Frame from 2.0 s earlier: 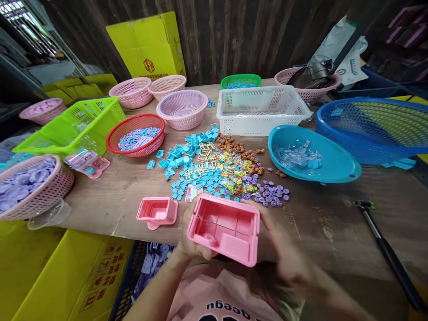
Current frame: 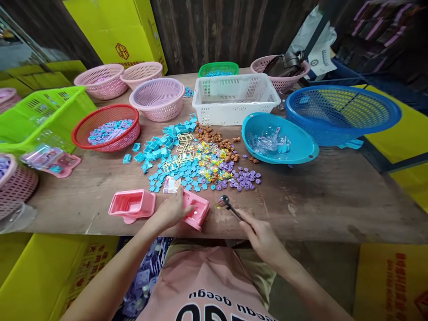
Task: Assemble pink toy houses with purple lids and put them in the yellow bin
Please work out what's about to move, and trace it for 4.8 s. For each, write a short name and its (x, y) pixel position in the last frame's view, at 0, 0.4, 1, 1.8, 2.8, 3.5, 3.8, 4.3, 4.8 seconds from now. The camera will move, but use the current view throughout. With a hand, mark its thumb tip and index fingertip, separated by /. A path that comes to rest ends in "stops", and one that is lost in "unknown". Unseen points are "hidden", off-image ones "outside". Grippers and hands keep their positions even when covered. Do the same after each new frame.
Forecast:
pink toy house shell made of two halves: (195, 210) (195, 210) (196, 213) (204, 220) (192, 239) (190, 216) (192, 214) stops
small black-handled hammer: (241, 218) (242, 210) (253, 223) (253, 223) (253, 223) (249, 213) (243, 216) (228, 222) (234, 233)
left hand: (194, 204)/(182, 186) (192, 204)/(183, 188) (198, 225)/(182, 199) (209, 243)/(189, 199) (196, 271)/(180, 201) (194, 201)/(190, 204) (192, 203)/(181, 191) (193, 208)/(181, 197) (193, 208)/(183, 199)
right hand: (246, 219)/(236, 210) (244, 213)/(235, 198) (197, 222)/(210, 198) (215, 225)/(224, 197) unknown

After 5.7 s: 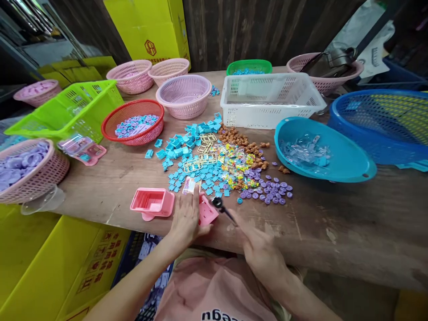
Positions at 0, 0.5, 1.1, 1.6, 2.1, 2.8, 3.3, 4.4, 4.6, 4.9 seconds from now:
pink toy house shell made of two halves: (205, 211) (204, 210) (220, 206) (225, 214) (237, 220) (229, 211) stops
pink toy house shell: (152, 202) (152, 202) (152, 202) (152, 202) (154, 202) (192, 212) (190, 209) stops
small black-handled hammer: (238, 225) (233, 214) (356, 237) (365, 251) stops
left hand: (208, 223)/(198, 186) (205, 222)/(196, 187) (202, 195)/(210, 195) (209, 204)/(219, 207) (167, 207)/(156, 195) (209, 217)/(205, 205) (196, 182)/(196, 176) (201, 152)/(206, 154) (204, 156)/(210, 156) (199, 172)/(201, 169)
right hand: (244, 229)/(231, 209) (235, 216)/(225, 202) (348, 225)/(352, 217) (212, 225)/(244, 193) (243, 234)/(247, 200) (252, 198)/(248, 186) (258, 169)/(251, 163) (236, 164)/(233, 164) (236, 166)/(232, 166) (271, 189)/(266, 186)

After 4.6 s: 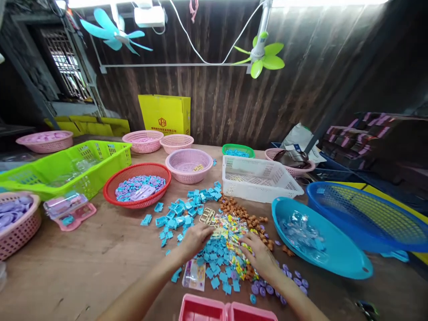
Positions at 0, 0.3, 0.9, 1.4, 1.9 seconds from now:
left hand: (211, 231)/(216, 231) (202, 249)/(204, 245) (208, 237)/(208, 227) (191, 227)/(191, 231) (197, 239)/(200, 230)
right hand: (243, 246)/(238, 245) (285, 283)/(277, 275) (309, 310)/(302, 295) (231, 237)/(226, 235) (218, 232)/(212, 230)

